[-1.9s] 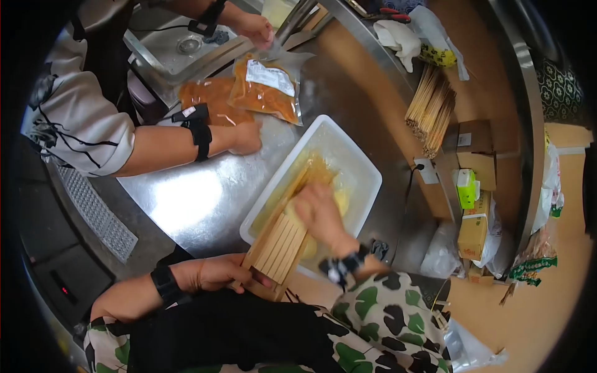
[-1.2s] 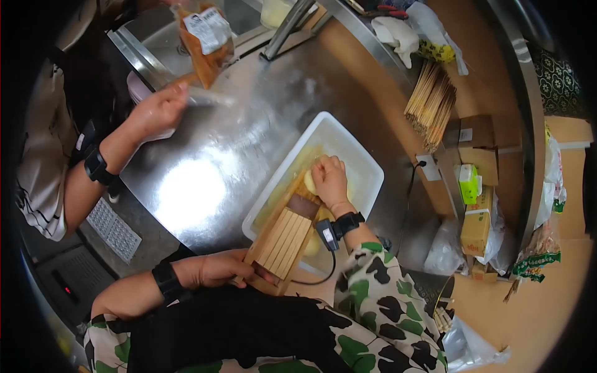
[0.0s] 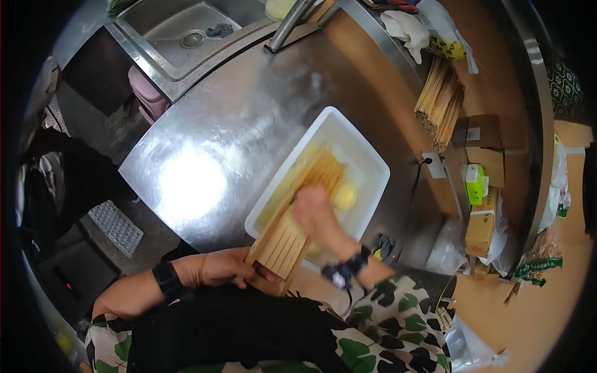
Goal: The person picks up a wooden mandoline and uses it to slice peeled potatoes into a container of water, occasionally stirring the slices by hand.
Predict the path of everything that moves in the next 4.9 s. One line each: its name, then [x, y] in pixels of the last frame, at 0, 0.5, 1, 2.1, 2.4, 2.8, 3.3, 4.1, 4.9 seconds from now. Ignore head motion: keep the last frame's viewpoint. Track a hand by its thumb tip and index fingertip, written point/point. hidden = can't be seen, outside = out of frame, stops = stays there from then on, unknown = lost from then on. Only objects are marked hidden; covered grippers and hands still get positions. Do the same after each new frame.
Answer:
wooden mandoline slicer: [292, 224] [295, 222] [296, 220] [295, 221] [294, 222] [294, 222] [297, 221] [321, 226] [245, 180]
peeled potato: [298, 213] [312, 189] [316, 181] [298, 215] [291, 227] hidden hidden [360, 202] [382, 228]
left hand: [257, 279]/[275, 265] [256, 279]/[276, 265] [257, 278]/[276, 265] [256, 278]/[274, 264] [255, 280]/[274, 266] [256, 279]/[275, 266] [257, 279]/[275, 267] [260, 293]/[282, 263] [199, 273]/[213, 250]
right hand: [293, 210]/[297, 210] [312, 177]/[318, 177] [316, 171]/[322, 174] [289, 220]/[292, 218] [293, 210]/[293, 209] [292, 217]/[290, 213] [306, 195]/[305, 193] [372, 212]/[379, 209] [326, 187]/[331, 172]

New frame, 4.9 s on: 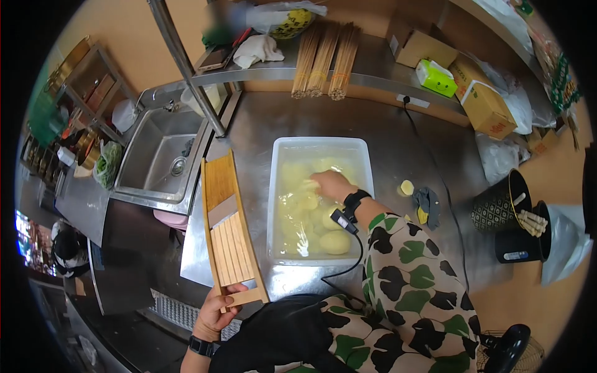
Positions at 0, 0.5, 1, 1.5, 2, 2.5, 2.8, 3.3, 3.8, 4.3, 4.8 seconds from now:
wooden mandoline slicer: [229, 228] [236, 236] [236, 236] [258, 228] [298, 229] [294, 237] [288, 235] stops
peeled potato: [330, 218] [330, 218] [330, 218] [323, 225] [351, 206] [293, 224] [286, 229] [294, 186] [286, 213] [282, 230] [296, 189]
handful of potato slices: [312, 185] [336, 174] [329, 166] [334, 166] [334, 166] [334, 166] [334, 166] hidden hidden hidden hidden
left hand: [229, 299]/[237, 282] [230, 307]/[240, 285] [228, 305]/[239, 283] [236, 302]/[254, 280] [279, 289]/[293, 270] [282, 291]/[297, 272] [281, 291]/[294, 271] [281, 291]/[296, 277] stops
right hand: [317, 195]/[314, 182] [338, 171]/[339, 163] [345, 171]/[331, 157] [334, 232]/[319, 216] [354, 189]/[343, 198] [298, 234]/[289, 212] [290, 235]/[284, 220] [298, 194]/[294, 184] [290, 218]/[284, 206] [287, 235]/[282, 224] [299, 195]/[296, 188]

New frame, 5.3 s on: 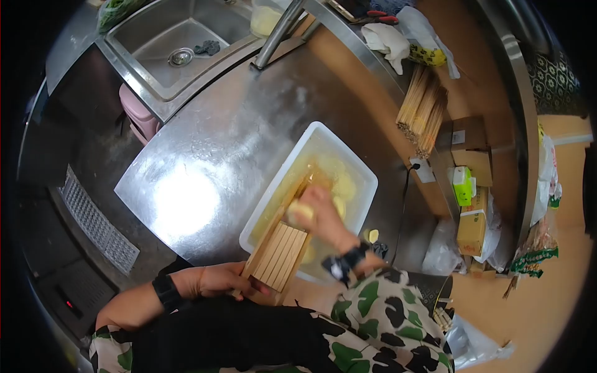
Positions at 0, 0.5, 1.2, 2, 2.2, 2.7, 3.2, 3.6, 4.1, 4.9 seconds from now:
wooden mandoline slicer: [287, 233] [290, 236] [290, 243] [289, 241] [293, 244] [287, 243] [285, 246] [288, 243] [294, 244] [296, 243]
peeled potato: [300, 213] [286, 249] [296, 232] [304, 206] [306, 201] [303, 207] [300, 214] [297, 219] [303, 212] [312, 202]
right hand: [296, 218]/[302, 207] [280, 258]/[279, 246] [291, 233]/[292, 228] [281, 235]/[287, 230] [303, 197]/[308, 196] [291, 219]/[293, 218] [288, 224]/[291, 222] [297, 210]/[299, 209] [308, 200]/[309, 197] [316, 206]/[318, 197]

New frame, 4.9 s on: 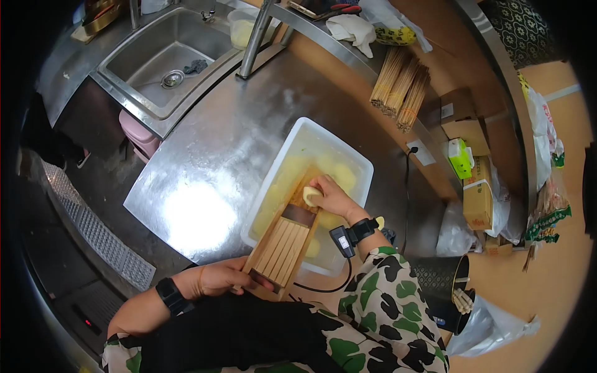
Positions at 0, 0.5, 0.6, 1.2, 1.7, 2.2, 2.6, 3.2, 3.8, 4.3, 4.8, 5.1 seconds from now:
wooden mandoline slicer: [291, 229] [288, 231] [289, 233] [291, 235] [301, 233] [280, 203] [264, 207] [293, 225] [287, 232] [283, 224] stops
peeled potato: [312, 196] [283, 223] hidden hidden hidden hidden [374, 244] stops
peeled potato: [332, 208] [332, 208] [332, 208] [332, 208] [332, 208] [332, 208] [324, 222] [338, 236] [297, 224] [294, 221] [297, 208] [290, 222]
left hand: [253, 285]/[271, 266] [256, 285]/[273, 264] [257, 285]/[273, 265] [255, 289]/[273, 267] [259, 289]/[277, 265] [213, 270]/[232, 258] [200, 282]/[220, 268] [247, 277]/[263, 264] [258, 285]/[274, 263] [256, 281]/[271, 263] stops
right hand: [312, 196]/[313, 187] [288, 227]/[292, 222] [291, 220]/[294, 217] [304, 191]/[306, 190] [320, 202]/[318, 197] [385, 223]/[386, 214] [318, 237]/[322, 217] [347, 229]/[328, 224] [290, 234]/[291, 213] [290, 225]/[292, 211] [297, 201]/[300, 190] [286, 222]/[288, 210]

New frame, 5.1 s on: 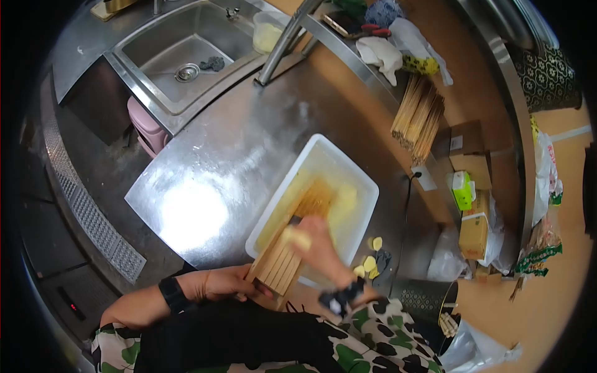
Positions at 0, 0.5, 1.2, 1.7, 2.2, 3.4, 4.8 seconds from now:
peeled potato: [297, 239] [313, 203] [308, 206] [297, 221] hidden [301, 222] [315, 211]
right hand: [293, 239]/[296, 227] [311, 203]/[315, 194] [305, 203]/[312, 196] [300, 211]/[308, 209] [278, 240]/[287, 233] [301, 210]/[308, 211] [312, 213]/[318, 206]

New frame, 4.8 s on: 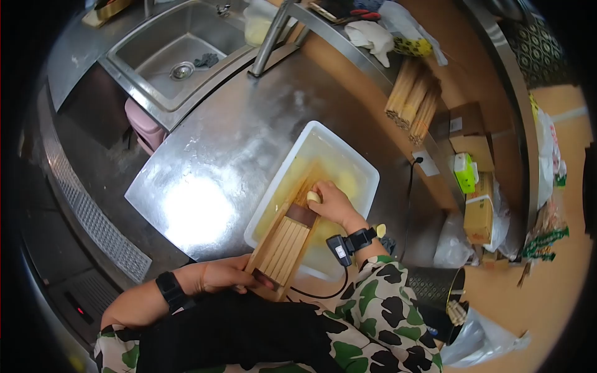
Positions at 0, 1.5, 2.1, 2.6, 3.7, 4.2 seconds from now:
wooden mandoline slicer: [292, 230] [313, 232] [301, 241] [296, 232] [289, 230] [286, 231]
peeled potato: hidden [366, 232] [314, 233] [311, 204] [305, 208] [287, 228]
left hand: [257, 284]/[271, 266] [263, 287]/[279, 267] [269, 288]/[285, 269] [264, 284]/[278, 268] stops
right hand: [312, 200]/[317, 192] [384, 226]/[363, 217] [304, 248]/[314, 219] [306, 208]/[312, 194] [305, 204]/[310, 193] [287, 226]/[294, 218]

